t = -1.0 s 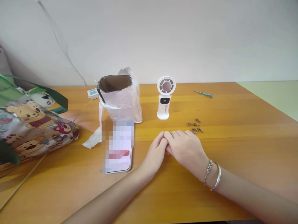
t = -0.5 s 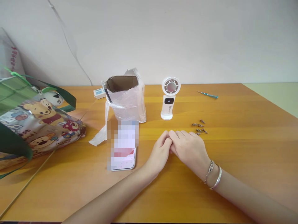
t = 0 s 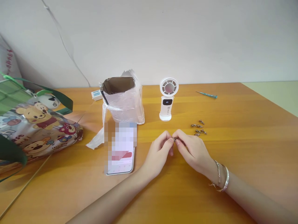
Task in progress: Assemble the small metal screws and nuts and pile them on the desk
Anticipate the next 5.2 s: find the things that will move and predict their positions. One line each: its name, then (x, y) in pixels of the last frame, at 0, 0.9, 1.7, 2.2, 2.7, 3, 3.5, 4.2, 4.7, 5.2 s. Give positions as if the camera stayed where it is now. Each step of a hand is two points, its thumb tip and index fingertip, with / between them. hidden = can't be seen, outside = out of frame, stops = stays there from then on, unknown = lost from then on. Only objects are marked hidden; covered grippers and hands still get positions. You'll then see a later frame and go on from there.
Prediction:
left hand: (172, 139)/(171, 148) (173, 141)/(174, 146) (173, 140)/(176, 144) (175, 139)/(176, 139) (176, 138)/(176, 142) (174, 138)/(175, 142) (173, 139)/(175, 141) (174, 141)/(177, 145) (174, 142)/(173, 145) (175, 143)/(175, 145)
right hand: (178, 142)/(177, 147) (177, 143)/(172, 140) (178, 142)/(176, 141) (179, 140)/(178, 140) (179, 141)/(180, 143) (178, 140)/(180, 142) (177, 140)/(176, 139) (180, 145)/(178, 147) (180, 141)/(177, 142) (178, 140)/(177, 142)

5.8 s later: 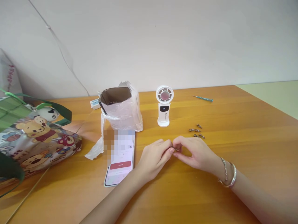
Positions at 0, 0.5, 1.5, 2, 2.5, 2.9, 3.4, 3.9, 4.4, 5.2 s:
small metal screw with nut: (175, 149) (176, 153) (176, 156) (174, 148) (172, 150) (172, 150) (173, 149) (175, 155) (178, 159) (176, 156)
left hand: (172, 148)/(170, 157) (175, 149)/(175, 162) (174, 155)/(171, 164) (171, 149)/(171, 159) (171, 154)/(171, 160) (172, 153)/(170, 161) (170, 153)/(171, 161) (174, 156)/(174, 165) (172, 161)/(169, 168) (172, 158)/(181, 165)
right hand: (175, 153)/(176, 152) (175, 156)/(177, 155) (177, 160)/(179, 157) (175, 151)/(174, 151) (172, 151)/(172, 154) (172, 151)/(172, 156) (176, 153)/(173, 151) (180, 158)/(177, 155) (182, 162)/(180, 159) (179, 160)/(176, 158)

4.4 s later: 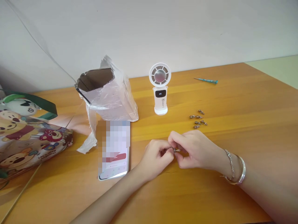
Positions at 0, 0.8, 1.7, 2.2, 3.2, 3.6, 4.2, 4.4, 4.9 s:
small metal screw with nut: (176, 150) (173, 147) (172, 143) (171, 145) (171, 138) (172, 145) (173, 150) (175, 151) (172, 147)
left hand: (170, 152)/(166, 160) (169, 149)/(179, 156) (167, 147)/(166, 155) (166, 148)/(166, 151) (167, 140)/(167, 145) (167, 145)/(169, 150) (169, 148)/(171, 156) (171, 149)/(173, 157) (167, 147)/(173, 154)
right hand: (181, 153)/(178, 150) (177, 151)/(173, 150) (174, 146)/(171, 146) (176, 148)/(174, 145) (177, 139)/(176, 141) (177, 146)/(177, 147) (178, 151)/(177, 149) (179, 153)/(178, 151) (174, 150)/(176, 148)

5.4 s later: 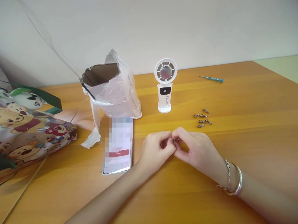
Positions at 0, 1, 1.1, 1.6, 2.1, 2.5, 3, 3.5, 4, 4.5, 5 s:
left hand: (170, 142)/(171, 150) (168, 143)/(169, 149) (169, 144)/(172, 149) (168, 143)/(166, 149) (170, 147)/(167, 152) (173, 137)/(177, 142) (174, 138)/(171, 147) (169, 135)/(170, 146) (171, 134)/(168, 145) (171, 135)/(167, 146) (173, 136)/(171, 147)
right hand: (176, 144)/(178, 145) (176, 143)/(175, 142) (176, 144)/(176, 145) (175, 143)/(174, 142) (180, 147)/(179, 145) (180, 140)/(179, 140) (182, 139)/(179, 140) (186, 133)/(183, 134) (176, 138)/(175, 136) (177, 138)/(177, 138) (178, 140)/(177, 141)

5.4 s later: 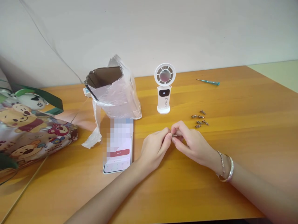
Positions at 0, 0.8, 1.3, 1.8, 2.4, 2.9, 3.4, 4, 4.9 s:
left hand: (171, 134)/(170, 144) (174, 136)/(171, 148) (172, 133)/(170, 151) (173, 136)/(170, 148) (172, 137)/(172, 148) (173, 139)/(173, 149) (173, 141)/(173, 148) (172, 137)/(169, 151) (174, 136)/(170, 149)

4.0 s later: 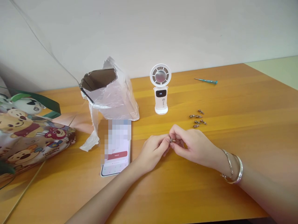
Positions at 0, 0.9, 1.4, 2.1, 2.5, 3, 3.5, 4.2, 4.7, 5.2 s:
small metal screw with nut: (172, 141) (171, 136) (173, 139) (170, 135) (171, 135) (173, 138) (172, 136) (169, 133) (167, 130) (167, 131)
left hand: (169, 138)/(166, 152) (171, 137)/(168, 151) (171, 139)/(168, 152) (169, 134)/(167, 147) (170, 137)/(168, 150) (169, 139)/(168, 151) (169, 137)/(168, 152) (168, 135)/(169, 147) (166, 134)/(165, 143) (167, 134)/(167, 143)
right hand: (175, 144)/(176, 143) (176, 136)/(175, 142) (176, 143)/(175, 140) (173, 139)/(171, 136) (175, 137)/(173, 138) (176, 138)/(174, 141) (175, 138)/(173, 141) (176, 128)/(172, 129) (172, 129)/(170, 128) (171, 131)/(172, 130)

